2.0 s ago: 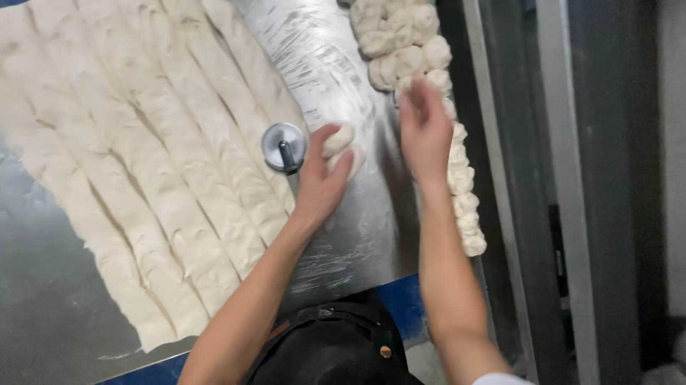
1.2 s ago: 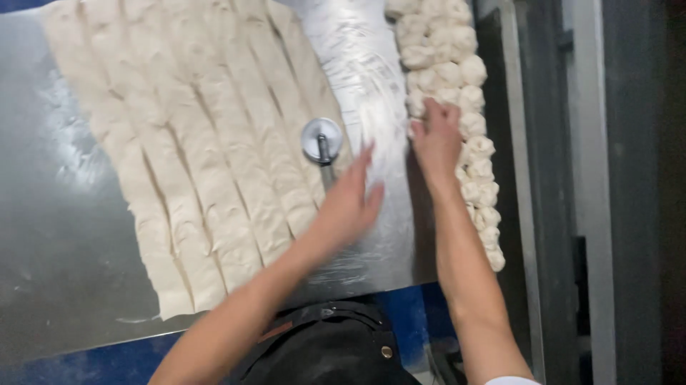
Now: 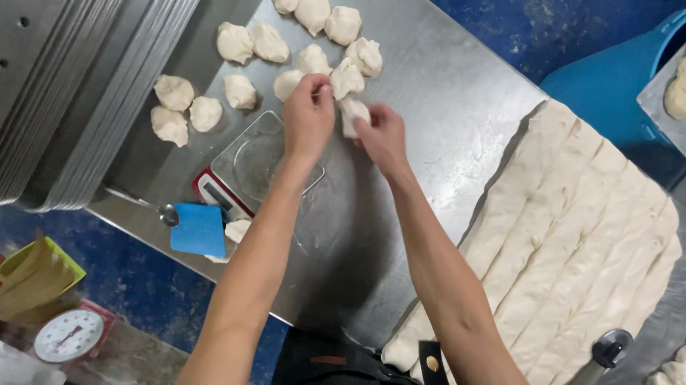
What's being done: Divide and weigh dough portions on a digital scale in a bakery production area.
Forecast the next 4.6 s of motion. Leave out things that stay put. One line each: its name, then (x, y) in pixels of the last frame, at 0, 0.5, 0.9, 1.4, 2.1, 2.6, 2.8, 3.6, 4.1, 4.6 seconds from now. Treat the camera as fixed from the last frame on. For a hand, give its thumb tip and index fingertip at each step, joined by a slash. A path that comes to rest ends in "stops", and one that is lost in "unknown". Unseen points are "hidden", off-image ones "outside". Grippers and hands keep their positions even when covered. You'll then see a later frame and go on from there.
dough ball: (346, 78) (306, 99) (272, 121) (277, 193) (323, 316) (334, 289) (347, 275) (389, 176) (450, 250) (510, 325)
dough ball: (354, 115) (404, 163) (360, 167) (307, 187) (239, 212) (263, 204) (263, 204) (263, 192) (292, 176) (324, 158)
dough ball: (364, 57) (364, 57) (364, 57) (364, 57) (364, 57) (364, 57) (364, 57) (364, 57) (349, 43) (517, 289)
dough ball: (287, 84) (287, 84) (287, 84) (287, 84) (287, 84) (287, 84) (287, 84) (287, 84) (287, 84) (349, 129)
left hand: (327, 86)/(326, 79) (303, 89)/(307, 93) (255, 106)/(269, 106) (260, 188)/(274, 183) (334, 307)/(324, 313) (344, 285)/(347, 281) (368, 299)/(361, 276) (251, 166)/(255, 189) (279, 89)/(271, 90) (350, 133)/(345, 124)
right hand: (356, 118)/(359, 114) (419, 150)/(403, 155) (371, 141)/(359, 162) (303, 213)/(299, 207) (251, 216)/(248, 198) (318, 216)/(324, 188) (326, 218)/(330, 194) (396, 143)/(383, 163) (334, 54)/(360, 31) (515, 302)/(516, 278)

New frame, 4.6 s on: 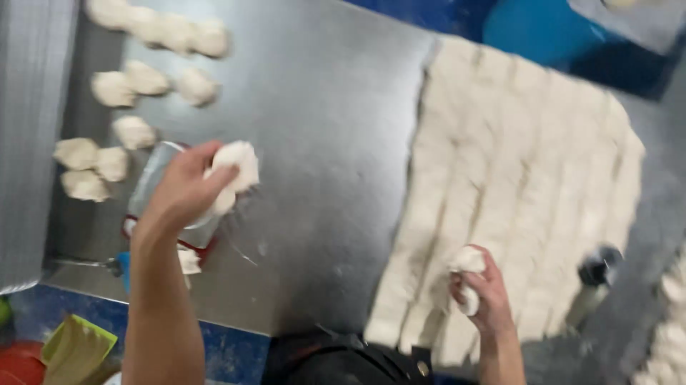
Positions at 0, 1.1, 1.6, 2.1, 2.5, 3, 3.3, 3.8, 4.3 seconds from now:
dough ball: (237, 164) (579, 378) (620, 384) hidden hidden hidden hidden hidden hidden
dough ball: (111, 164) (111, 164) (111, 164) (111, 164) (111, 164) (100, 177) (25, 277) (89, 250) (127, 316)
dough ball: (134, 132) (134, 132) (134, 132) (134, 132) (134, 132) (112, 143) (128, 140) hidden hidden
dough ball: (85, 185) (85, 185) (85, 185) (85, 185) (85, 185) (85, 185) (85, 185) (44, 220) (155, 271)
dough ball: (147, 78) (147, 78) (147, 78) (147, 78) (147, 78) (147, 78) (147, 78) (109, 104) (400, 323)
left hand: (233, 169)/(234, 159) outside/(577, 381) outside outside (352, 299)/(348, 270) (67, 204)/(45, 187) outside (13, 235)/outside (124, 299)/(153, 287)
right hand: (467, 275)/(466, 249) outside/(583, 367) outside (618, 372)/(632, 374) (471, 289)/(473, 269) (60, 176)/(29, 139) (40, 140)/(15, 139) (84, 123)/(71, 97) (429, 326)/(413, 314)

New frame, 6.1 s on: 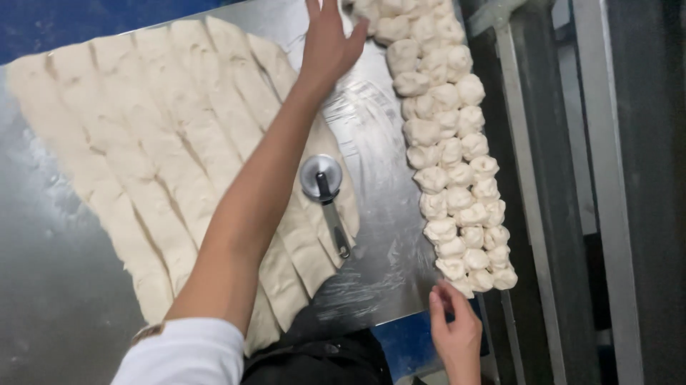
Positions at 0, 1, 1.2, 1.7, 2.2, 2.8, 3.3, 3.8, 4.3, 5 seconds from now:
dough ball: outside outside outside outside outside (161, 365) hidden hidden hidden hidden
dough ball: outside outside outside (12, 225) (117, 286) (372, 185) hidden hidden hidden hidden
dough ball: outside outside outside outside outside (92, 355) (288, 213) (398, 161) hidden hidden
dough ball: outside outside outside outside outside (246, 194) hidden hidden hidden hidden
right hand: (431, 295)/(438, 281) outside outside outside (5, 298)/outside (343, 168)/(351, 158) (419, 128)/(441, 92) (410, 185)/(427, 157) (380, 167)/(397, 139) outside

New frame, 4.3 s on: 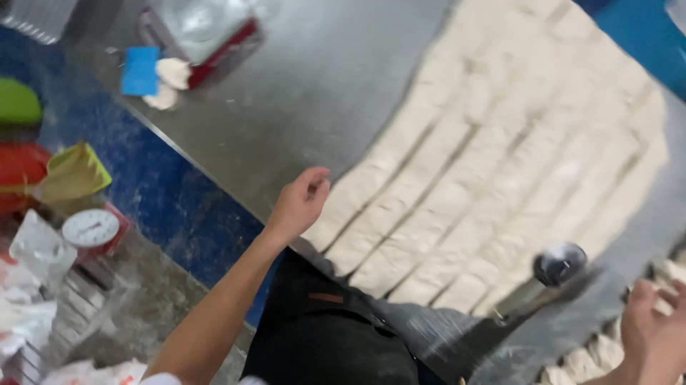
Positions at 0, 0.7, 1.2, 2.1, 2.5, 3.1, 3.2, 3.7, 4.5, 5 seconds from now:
pizza cutter wheel: (548, 277) (548, 277) (548, 277) (548, 277) (548, 277) (548, 277) (548, 277) (548, 277) (548, 277) (480, 369)
blue dough scraper: (140, 71) (112, 97) stops
long dough strip: (542, 204) (542, 204) (542, 204) (542, 204) (542, 204) (542, 204) (542, 204) (542, 204) (542, 204) (521, 228)
dough ball: outside outside outside (139, 17) (139, 13) outside (209, 49) (472, 319) hidden hidden
dough ball: hidden hidden hidden hidden (232, 11) (477, 359) (516, 349) (566, 370) hidden hidden
dough ball: hidden hidden hidden outside outside (512, 357) (551, 346) (589, 356) hidden hidden
dough ball: (161, 96) (161, 96) (163, 134) (140, 45) (146, 44) (159, 60) (201, 110) (461, 359) hidden hidden
small dough piece: (174, 73) (149, 114) (255, 140) (239, 147) stops
left hand: (330, 182)/(328, 170) (147, 115)/(119, 97) (168, 136)/(163, 124) (132, 6)/outside (139, 3)/outside (202, 56)/(198, 35) (220, 86)/(216, 64) (468, 349)/(476, 328) (488, 278)/(492, 265) (583, 218)/(623, 187)
right hand: (632, 285)/(665, 285) (154, 127)/(138, 98) (242, 134)/(246, 131) outside outside (512, 352)/(514, 344) (547, 343)/(553, 340) (512, 380)/(534, 372) (504, 349)/(518, 346) (439, 378)/(457, 374)

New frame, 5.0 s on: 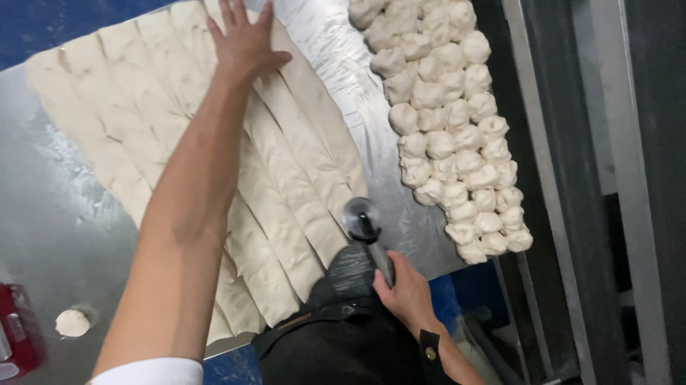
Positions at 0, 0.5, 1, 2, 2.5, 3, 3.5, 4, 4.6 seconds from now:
pizza cutter wheel: (369, 235) (374, 233) (357, 312) stops
red digital scale: (15, 332) (15, 332) (15, 332) (15, 332) outside outside outside (52, 340) (124, 298)
long dough strip: (316, 102) (308, 170) (243, 335) (144, 341) (170, 327) (165, 318) (122, 364) (125, 359) outside
small dough piece: (72, 323) (72, 323) (72, 323) (111, 313) hidden hidden hidden hidden hidden
left hand: (288, 53)/(266, 3) (299, 224)/(287, 215) outside (37, 363)/(9, 358) (55, 340)/(14, 337) (190, 326)/(162, 300) outside/(70, 362) (107, 342)/(83, 318) outside
right hand: (375, 272)/(387, 251) (368, 222)/(382, 193) (340, 219)/(338, 203) (113, 313)/(109, 292) (216, 305)/(215, 285) (195, 309)/(191, 286) (164, 361)/(163, 339) (161, 347)/(155, 334) outside

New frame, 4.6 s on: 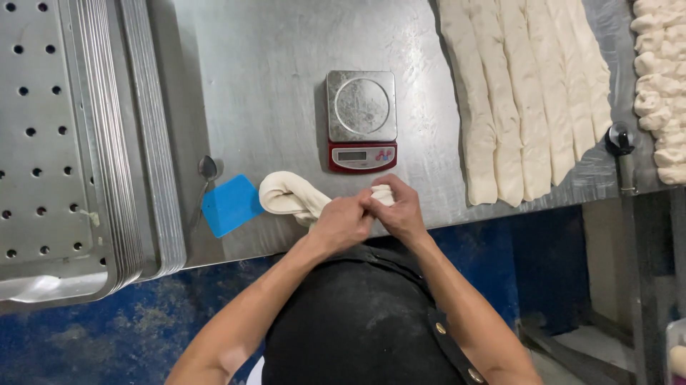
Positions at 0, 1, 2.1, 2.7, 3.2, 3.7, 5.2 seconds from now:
long dough strip: (303, 196) (306, 196) (309, 187) (311, 186) (311, 199) (313, 205) (336, 183)
dough ball: (382, 195) (382, 115) (362, 112) (415, 78) stops
dough ball: hidden hidden hidden hidden (383, 180) (416, 252) (369, 100)
left hand: (370, 215)/(368, 199) (356, 205)/(355, 168) (367, 203)/(366, 177) (356, 189)/(355, 183) (382, 216)/(367, 181) (380, 196)/(374, 198) (363, 119)/(376, 99)
right hand: (364, 198)/(373, 186) (369, 200)/(367, 182) (375, 124)/(381, 90) (411, 140)/(410, 135) (364, 177)/(368, 176) (406, 245)/(402, 233) (380, 114)/(379, 112)

